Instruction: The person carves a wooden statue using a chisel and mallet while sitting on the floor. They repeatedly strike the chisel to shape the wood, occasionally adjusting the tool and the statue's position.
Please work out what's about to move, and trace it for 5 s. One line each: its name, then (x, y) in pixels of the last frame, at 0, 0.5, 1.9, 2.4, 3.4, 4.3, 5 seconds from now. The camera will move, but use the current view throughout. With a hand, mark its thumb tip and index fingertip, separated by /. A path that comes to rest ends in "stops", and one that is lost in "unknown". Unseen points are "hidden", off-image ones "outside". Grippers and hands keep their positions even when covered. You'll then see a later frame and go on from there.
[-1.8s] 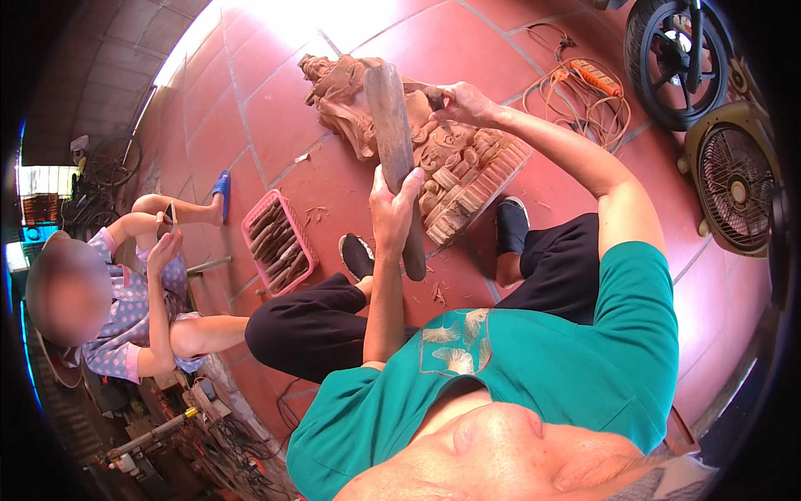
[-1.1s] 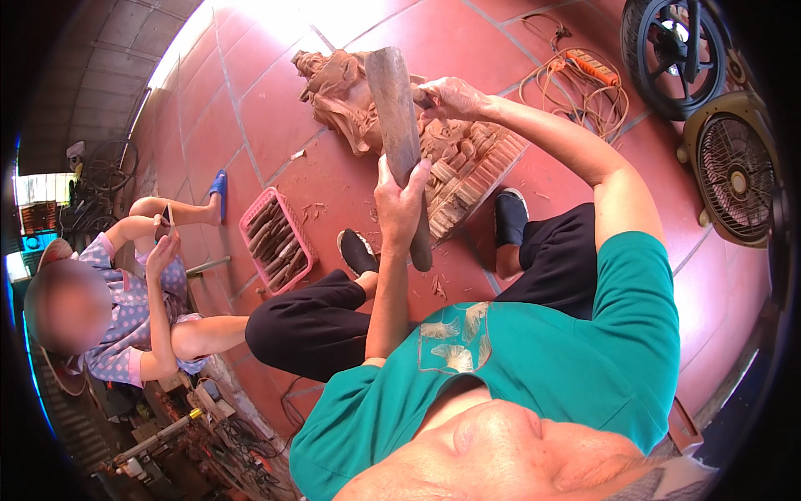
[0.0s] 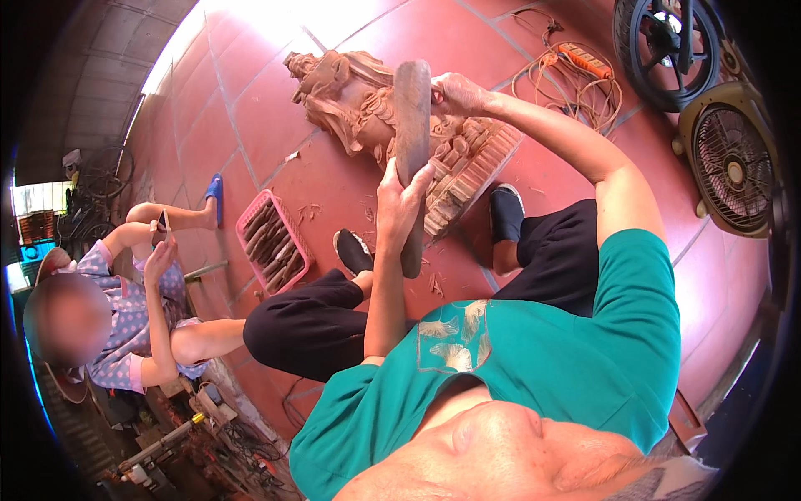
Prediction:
long wooden mallet: (412, 160) (397, 164) (422, 157) (414, 147) (451, 163) (354, 167) (355, 155)
wood-handled chisel: (437, 95) (446, 90) (465, 92) (474, 94) (488, 92) (402, 107) (401, 130)
left hand: (430, 166)/(414, 155) (412, 164)/(404, 163) (438, 165)/(425, 156) (432, 161)/(416, 144) (463, 166)/(445, 162) (377, 169)/(370, 165) (389, 169)/(372, 168)
right hand: (426, 111)/(437, 100) (438, 106)/(438, 96) (458, 104)/(457, 94) (464, 105)/(460, 97) (470, 104)/(468, 97) (397, 122)/(395, 110) (403, 144)/(399, 131)

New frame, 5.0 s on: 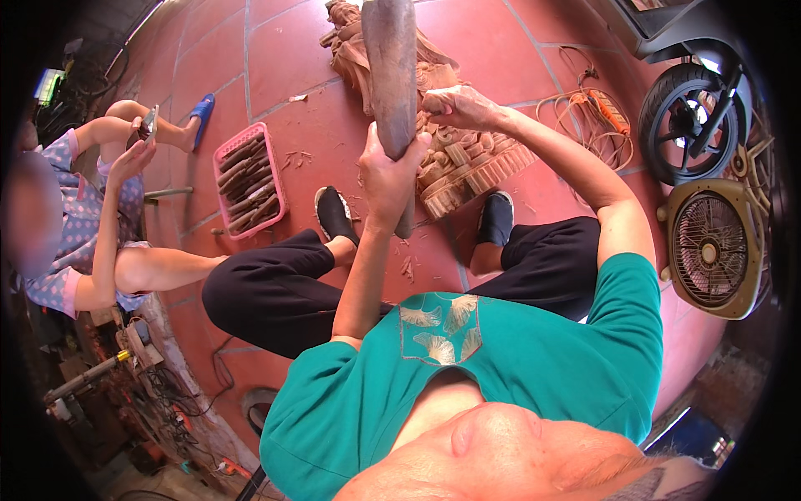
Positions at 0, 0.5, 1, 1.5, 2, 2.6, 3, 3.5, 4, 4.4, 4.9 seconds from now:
long wooden mallet: (394, 110) (403, 125) (413, 121) (409, 127) (385, 128) (394, 142) (400, 148) (384, 141) (386, 134) (393, 135) (379, 146)
wood-handled chisel: (434, 105) (446, 93) (449, 95) (462, 85) (430, 94) (419, 100) (423, 100) (422, 92) (418, 96) (422, 98) (436, 83)
left hand: (426, 135)/(405, 129) (430, 144)/(412, 139) (440, 149)/(418, 140) (436, 150)/(414, 139) (413, 144)/(394, 138) (420, 144)/(396, 135) (422, 156)/(407, 149) (411, 148)/(398, 146) (416, 147)/(397, 141) (425, 152)/(400, 145) (403, 149)/(388, 147)
right hand: (431, 120)/(432, 106) (441, 107)/(440, 98) (447, 111)/(438, 102) (455, 100)/(450, 90) (423, 110)/(428, 95) (413, 121)/(412, 105) (413, 118)/(407, 101) (420, 105)/(421, 95) (419, 108)/(424, 100) (417, 114)/(419, 105) (436, 99)/(428, 89)

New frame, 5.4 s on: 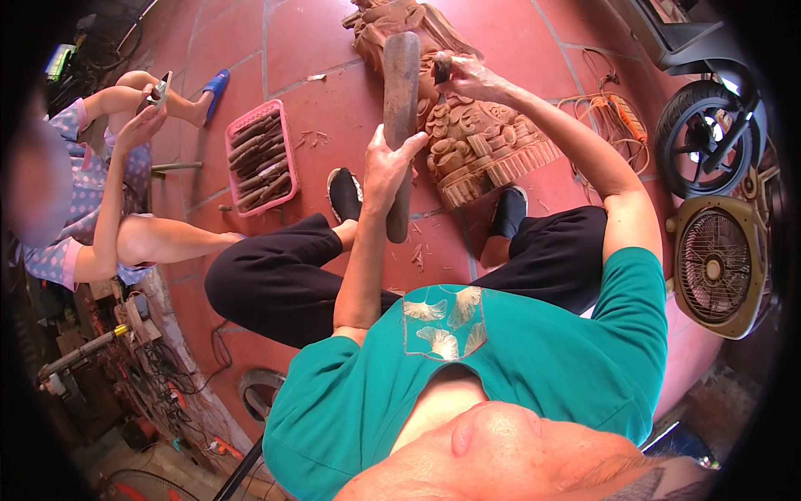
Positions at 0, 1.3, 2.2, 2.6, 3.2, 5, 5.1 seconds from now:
long wooden mallet: (399, 129) (388, 127) (374, 130) (383, 129) (398, 143) stops
wood-handled chisel: (442, 74) (416, 89) stops
left hand: (425, 135)/(409, 130) (412, 131)/(395, 130) (404, 137)/(388, 139) (413, 140)/(394, 140) (423, 146)/(405, 144) stops
right hand: (438, 86)/(430, 67) (420, 106)/(407, 84) (421, 106)/(407, 81) (424, 111)/(412, 90) (424, 108)/(404, 82) stops

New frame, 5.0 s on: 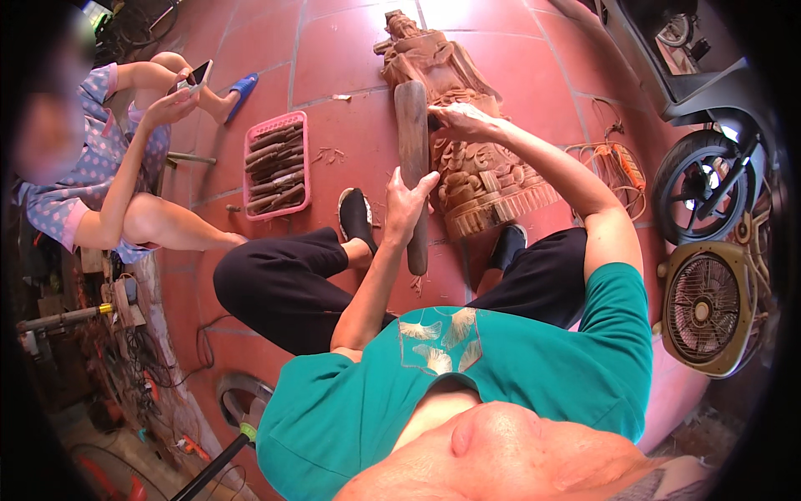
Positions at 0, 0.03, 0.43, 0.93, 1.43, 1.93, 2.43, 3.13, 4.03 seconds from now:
long wooden mallet: (414, 170) (414, 169) (417, 165) (422, 167) (426, 169) (397, 164) (401, 165) (404, 154) (408, 167)
wood-handled chisel: (434, 120) (435, 119) (437, 115) (442, 118) (448, 111) (448, 105) (436, 110) (429, 118) (446, 106)
left hand: (437, 171)/(422, 169) (437, 171)/(423, 169) (439, 169)/(422, 166) (446, 173)/(426, 167) (444, 174)/(430, 168) (417, 162)/(406, 165) (423, 165)/(411, 167) (432, 166)/(412, 164) (431, 172)/(411, 165)
right hand: (437, 134)/(425, 111) (437, 133)/(425, 110) (437, 130)/(427, 107) (441, 132)/(429, 106) (440, 130)/(435, 111) (445, 118)/(443, 101) (438, 126)/(430, 108) (434, 134)/(430, 116) (444, 118)/(432, 96)

